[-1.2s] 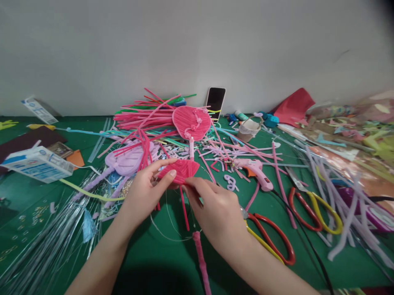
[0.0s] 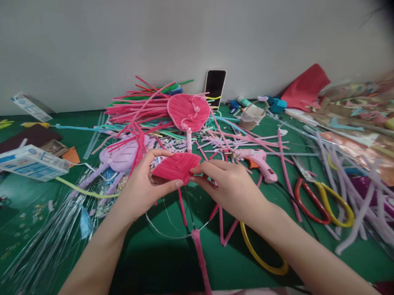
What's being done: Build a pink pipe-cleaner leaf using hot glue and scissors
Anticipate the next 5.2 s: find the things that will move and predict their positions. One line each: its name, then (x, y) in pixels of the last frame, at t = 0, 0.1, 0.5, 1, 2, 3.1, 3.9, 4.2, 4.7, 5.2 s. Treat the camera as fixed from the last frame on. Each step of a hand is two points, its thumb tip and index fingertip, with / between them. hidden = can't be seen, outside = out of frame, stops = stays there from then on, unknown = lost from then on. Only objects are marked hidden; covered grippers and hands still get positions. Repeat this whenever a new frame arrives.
pink pipe-cleaner leaf on wire hoop with handle: (177, 169) (177, 169) (176, 169) (178, 168) (181, 168) (186, 168) (191, 167) (190, 167) (186, 166) (191, 164)
left hand: (187, 180)/(173, 157) (188, 180)/(172, 158) (185, 179)/(171, 159) (189, 179)/(171, 159) (191, 179)/(171, 155) (192, 191)/(183, 148) (195, 186)/(184, 152) (192, 182)/(182, 151) (190, 183)/(182, 152) (198, 179)/(187, 151)
right hand: (196, 176)/(194, 176) (196, 176)/(194, 176) (194, 178)/(190, 173) (193, 178)/(193, 178) (198, 184)/(200, 173) (227, 192)/(218, 184) (199, 169)/(210, 179) (201, 174)/(210, 181) (199, 171)/(205, 179) (198, 171)/(207, 177)

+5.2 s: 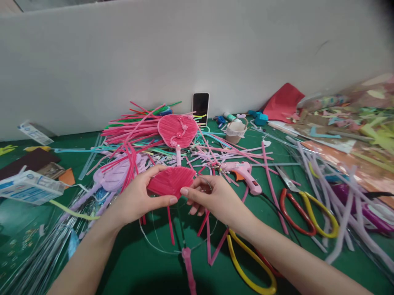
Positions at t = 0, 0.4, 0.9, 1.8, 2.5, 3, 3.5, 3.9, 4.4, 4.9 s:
pink hot glue gun: (243, 171) (243, 171) (242, 167) (239, 175) (243, 157) (224, 155) (244, 168) (229, 180) (232, 182) (256, 193)
left hand: (180, 197)/(172, 170) (175, 198)/(169, 166) (175, 197)/(170, 169) (174, 199)/(172, 169) (178, 197)/(173, 165) (178, 200)/(174, 166) (172, 200)/(168, 169) (170, 198)/(166, 170) (174, 199)/(169, 170) (174, 204)/(170, 171)
right hand: (175, 190)/(189, 195) (239, 170)/(248, 179) (237, 174)/(248, 172) (236, 187)/(250, 184) (240, 172)/(261, 167) (223, 170)/(240, 162) (238, 182)/(259, 179) (229, 195)/(238, 191) (233, 197)/(243, 194) (242, 205)/(272, 209)

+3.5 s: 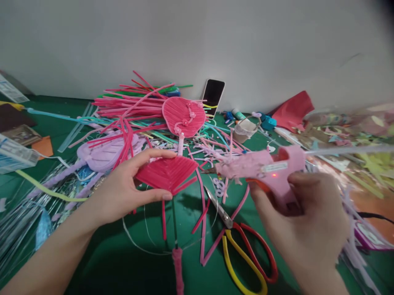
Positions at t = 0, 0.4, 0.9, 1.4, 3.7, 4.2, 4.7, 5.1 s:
pink hot glue gun: (268, 170) (253, 181) (256, 183) (276, 199) hidden hidden (309, 174) (246, 173)
left hand: (175, 193)/(172, 157) (170, 190)/(168, 157) (176, 192)/(171, 158) (176, 198)/(175, 159) (180, 198)/(179, 161) (181, 199)/(180, 161) (180, 199)/(178, 162) (176, 199)/(173, 162)
right hand: (254, 184)/(280, 184) (240, 197)/(256, 195) (246, 200)/(261, 199) (254, 210)/(288, 219) unknown

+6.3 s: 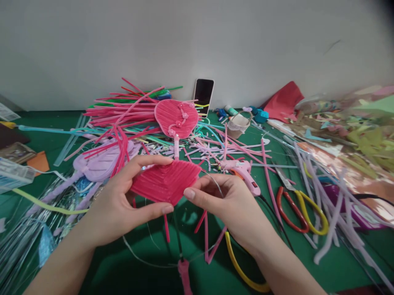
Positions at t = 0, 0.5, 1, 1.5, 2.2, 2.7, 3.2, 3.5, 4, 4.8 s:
pink pipe-cleaner leaf on wire hoop with handle: (168, 184) (168, 183) (167, 183) (168, 184) (167, 182) (158, 177) (139, 169) (156, 176) (155, 176) (159, 178)
pink hot glue gun: (241, 170) (241, 170) (241, 170) (241, 170) (241, 170) (240, 170) (270, 154) (225, 162) (251, 151) (202, 169)
left hand: (179, 202)/(169, 162) (174, 205)/(168, 162) (172, 206)/(167, 162) (169, 201)/(169, 163) (173, 192)/(170, 164) (158, 165)/(159, 161) (140, 163)/(140, 165) (154, 172)/(158, 169) (154, 171)/(158, 167) (159, 173)/(164, 170)
right hand: (179, 201)/(188, 199) (179, 199)/(188, 197) (180, 198)/(187, 197) (179, 198)/(188, 198) (182, 200)/(187, 192) (242, 176)/(262, 176) (255, 162)/(275, 164) (222, 175)/(251, 170) (239, 163)/(272, 160) (204, 180)/(220, 177)

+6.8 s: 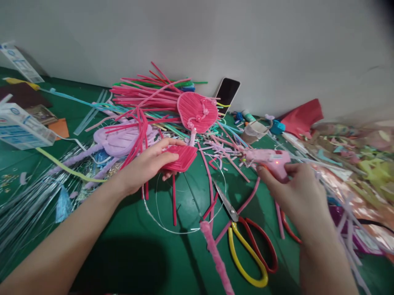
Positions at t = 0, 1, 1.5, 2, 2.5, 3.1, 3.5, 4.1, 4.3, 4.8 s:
pink pipe-cleaner leaf on wire hoop with handle: (181, 160) (185, 161) (188, 161) (189, 162) (190, 163) stops
pink hot glue gun: (271, 161) (254, 172) stops
left hand: (179, 156)/(187, 146) (190, 172)/(192, 144) (191, 172)/(195, 144) (195, 173)/(197, 147) (196, 173)/(197, 146) (197, 175)/(198, 147) (196, 175)/(198, 147) (198, 177)/(194, 150) (197, 176)/(194, 151) (196, 179)/(194, 151)
right hand: (258, 166)/(278, 170) (203, 190)/(196, 183) (206, 189)/(201, 180) (205, 180)/(202, 180) (206, 179)/(206, 172) (207, 178)/(208, 165) (207, 178)/(207, 165) (205, 179)/(205, 166) (206, 180)/(205, 167) (211, 167)/(210, 163)

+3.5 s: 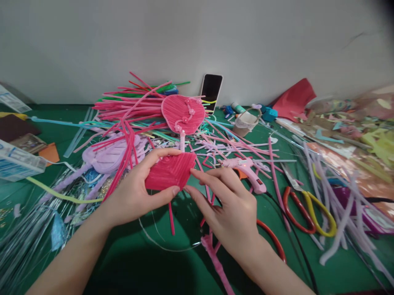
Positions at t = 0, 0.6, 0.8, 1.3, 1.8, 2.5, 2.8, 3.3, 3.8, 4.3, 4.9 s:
pink pipe-cleaner leaf on wire hoop with handle: (172, 172) (173, 173) (173, 172) (174, 174) (174, 175) (173, 176) (174, 177) (174, 180) stops
left hand: (181, 183)/(181, 153) (183, 184)/(178, 156) (183, 183)/(178, 157) (183, 187)/(178, 158) (182, 187)/(180, 157) (181, 188)/(181, 158) (182, 190)/(180, 159) (184, 193)/(183, 162) stops
right hand: (192, 184)/(189, 172) (191, 186)/(188, 172) (192, 187)/(189, 173) (196, 172)/(197, 167) (187, 177)/(193, 180) (209, 148)/(212, 164) (230, 144)/(228, 154) (184, 180)/(192, 185) (190, 189)/(192, 176) (188, 174)/(193, 181) (186, 177)/(192, 183)

